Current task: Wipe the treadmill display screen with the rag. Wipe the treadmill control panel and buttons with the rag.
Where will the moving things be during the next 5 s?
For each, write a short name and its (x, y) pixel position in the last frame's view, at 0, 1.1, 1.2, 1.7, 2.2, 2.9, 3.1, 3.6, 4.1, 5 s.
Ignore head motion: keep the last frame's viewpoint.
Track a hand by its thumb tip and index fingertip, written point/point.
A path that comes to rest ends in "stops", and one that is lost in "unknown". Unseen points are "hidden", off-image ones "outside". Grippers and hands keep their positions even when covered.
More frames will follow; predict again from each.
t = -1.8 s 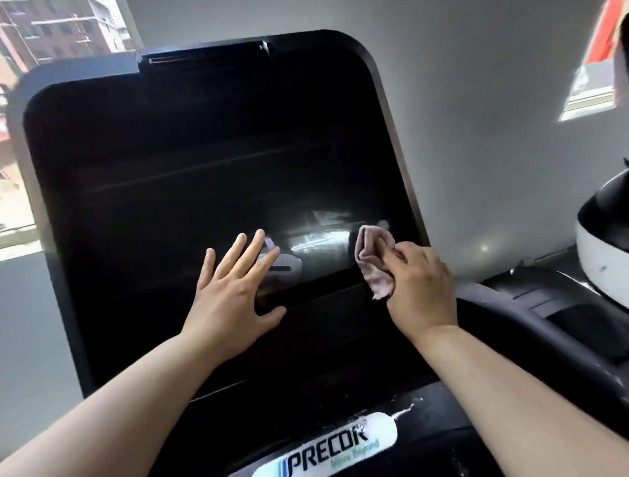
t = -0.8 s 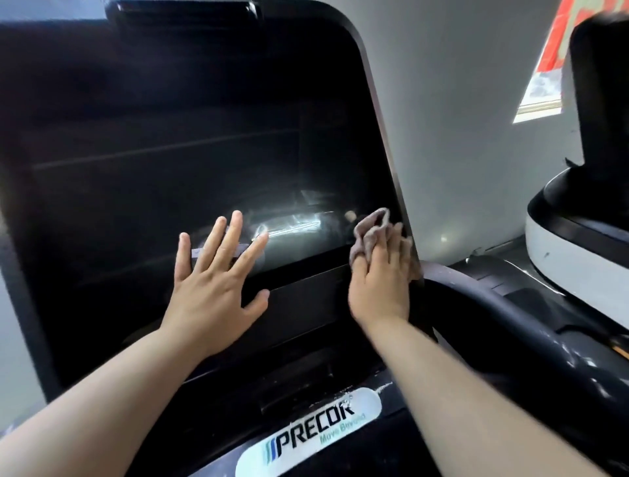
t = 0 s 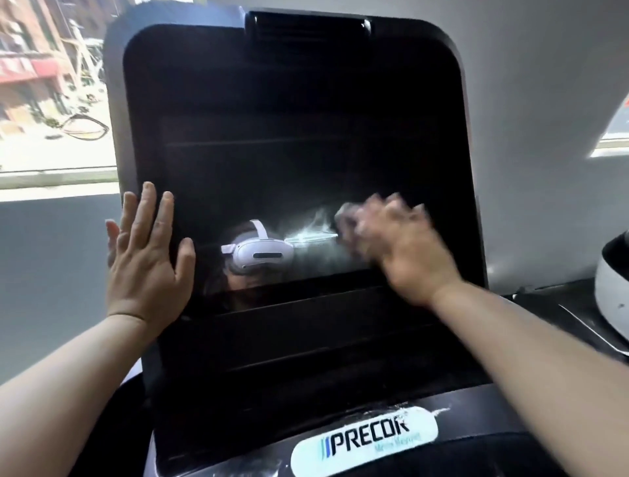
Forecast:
pink patterned rag: (356, 228) (263, 258) (319, 140) (211, 308) (155, 87) (209, 374) (353, 304) outside outside outside
left hand: (188, 239)/(165, 191) (155, 241)/(127, 197) (153, 244)/(128, 198) (120, 227)/(130, 201) (66, 202)/(107, 192) (123, 310)/(143, 282) (162, 347)/(168, 309) outside/(313, 443) outside/(389, 453) outside
right hand: (377, 241)/(360, 208) (287, 263)/(256, 233) (312, 161)/(314, 120) (233, 316)/(198, 294) (153, 120)/(149, 80) (244, 385)/(207, 360) (358, 321)/(345, 281) (340, 475)/outside outside/(437, 443) outside

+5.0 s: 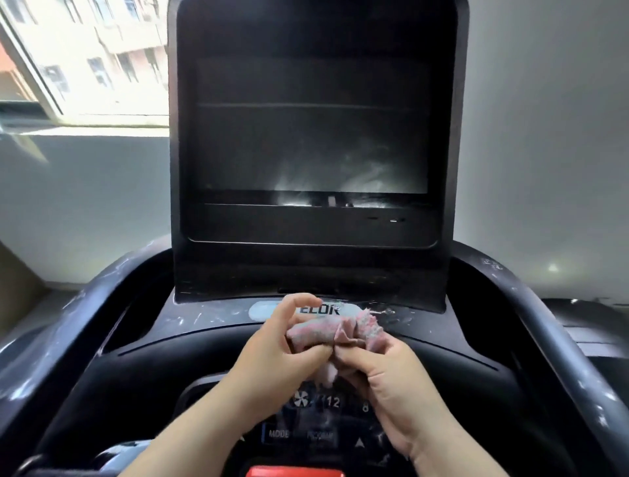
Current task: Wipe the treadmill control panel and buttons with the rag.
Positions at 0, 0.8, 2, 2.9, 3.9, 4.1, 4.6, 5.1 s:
pink patterned rag: (336, 336) (314, 382) (353, 428) (418, 276) (443, 247) (410, 283) (422, 295) (381, 290)
left hand: (322, 349)/(331, 320) (226, 370)/(240, 369) (226, 358)/(247, 371) (328, 251)/(349, 239) (353, 245)/(370, 233) stops
right hand: (327, 353)/(320, 342) (331, 356)/(338, 340) (347, 438)/(355, 418) (416, 278)/(425, 276) (440, 251)/(441, 244) (416, 289)/(416, 280) (428, 303)/(429, 291) (397, 287)/(397, 288)

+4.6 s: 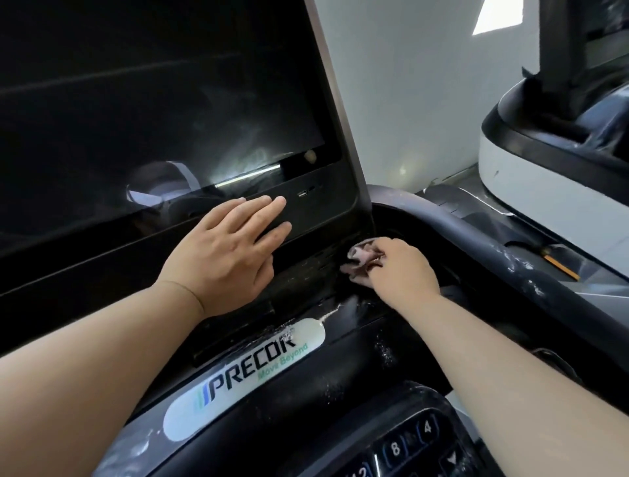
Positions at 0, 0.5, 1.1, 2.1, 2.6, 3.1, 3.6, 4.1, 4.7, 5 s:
pink patterned rag: (362, 262) (323, 282) (369, 220) (350, 243) (317, 260) (251, 305) (232, 319) (215, 336) (337, 259) (214, 311)
left hand: (268, 250)/(278, 222) (269, 250)/(278, 222) (263, 250)/(277, 225) (175, 300)/(215, 262) (178, 298)/(218, 260) (177, 301)/(213, 264) (171, 305)/(209, 269) (88, 356)/(138, 304) (97, 357)/(139, 303) (97, 358)/(139, 301)
right hand: (372, 268)/(365, 253) (339, 270)/(338, 271) (361, 222)/(372, 215) (338, 248)/(357, 227) (306, 267)/(304, 258) (258, 314)/(256, 303) (242, 324)/(241, 319) (224, 342)/(227, 335) (324, 256)/(333, 256) (217, 325)/(208, 312)

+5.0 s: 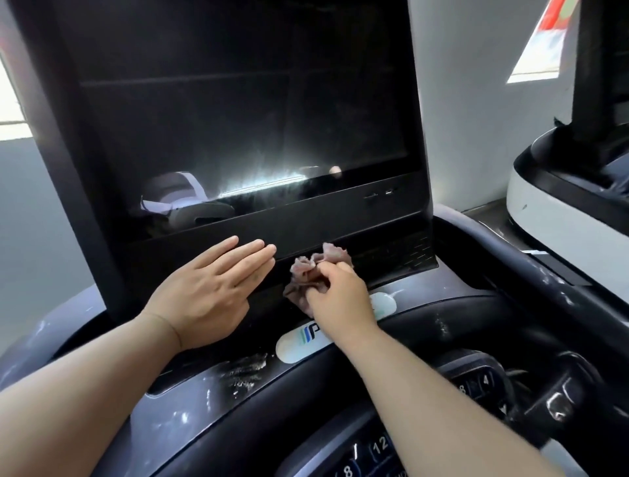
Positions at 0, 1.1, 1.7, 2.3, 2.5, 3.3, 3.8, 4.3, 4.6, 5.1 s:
pink patterned rag: (313, 273) (338, 267) (278, 306) (356, 311) (377, 257) (300, 305) (303, 288) (249, 345) (308, 284) (259, 334)
left hand: (240, 289)/(264, 255) (241, 291)/(263, 255) (246, 297)/(264, 258) (344, 330)/(359, 293) (360, 270)/(372, 256) (290, 321)/(299, 309) (294, 292)/(294, 293) (243, 363)/(256, 346) (288, 302)/(308, 288) (238, 357)/(255, 347)
right hand: (315, 284)/(307, 274) (325, 286)/(360, 255) (286, 305)/(300, 316) (389, 266)/(381, 274) (415, 257)/(407, 250) (377, 277)/(364, 264) (358, 283)/(351, 267) (327, 295)/(324, 283) (354, 294)/(341, 280) (338, 294)/(331, 278)

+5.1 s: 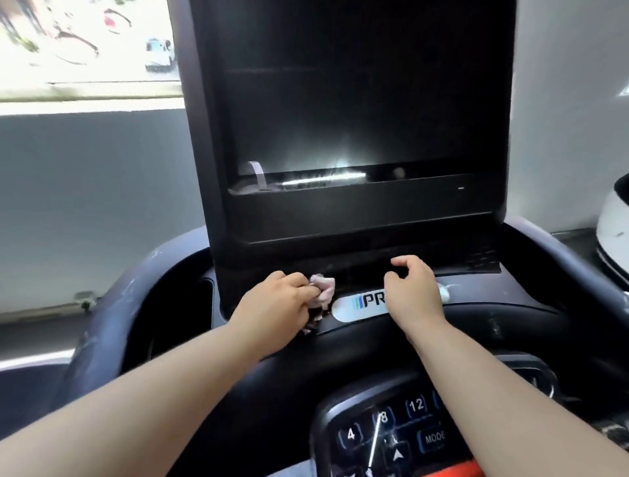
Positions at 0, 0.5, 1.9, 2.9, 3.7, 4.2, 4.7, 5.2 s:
pink patterned rag: (319, 293) (309, 271) (232, 249) (288, 277) (196, 266) (207, 277) (225, 267) (222, 270)
left hand: (300, 307)/(313, 304) (300, 273)/(306, 275) (205, 270)/(223, 251) (269, 288)/(277, 286) (199, 261)/(216, 257) (215, 299)/(219, 278) (212, 260)/(210, 234) (206, 269)/(226, 252)
right hand: (395, 272)/(391, 258) (353, 271)/(378, 242) (308, 260)/(350, 240) (318, 259)/(350, 240) (296, 243)/(330, 222) (283, 249)/(332, 224) (286, 253)/(333, 225) (276, 256)/(331, 225)

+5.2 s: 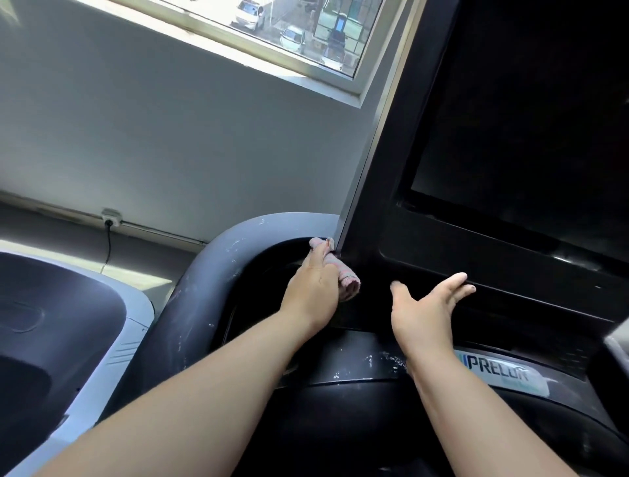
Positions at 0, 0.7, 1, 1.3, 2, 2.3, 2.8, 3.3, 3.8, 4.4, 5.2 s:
pink patterned rag: (338, 270) (335, 247) (367, 180) (343, 246) (345, 260) (372, 154) (371, 171) (415, 66) (434, 31) outside outside
left hand: (329, 265)/(342, 253) (328, 234)/(332, 235) (353, 144)/(370, 161) (337, 216)/(355, 221) (333, 227)/(352, 246) (375, 104)/(387, 138) (361, 145)/(374, 156) (403, 23)/(397, 27) outside/(416, 26) outside outside
right hand: (400, 280)/(466, 273) (403, 278)/(455, 265) (397, 283)/(449, 263) (398, 283)/(445, 262) (485, 236)/(493, 182) (483, 191)/(497, 146) (430, 140)/(440, 92) (474, 32)/outside outside outside outside

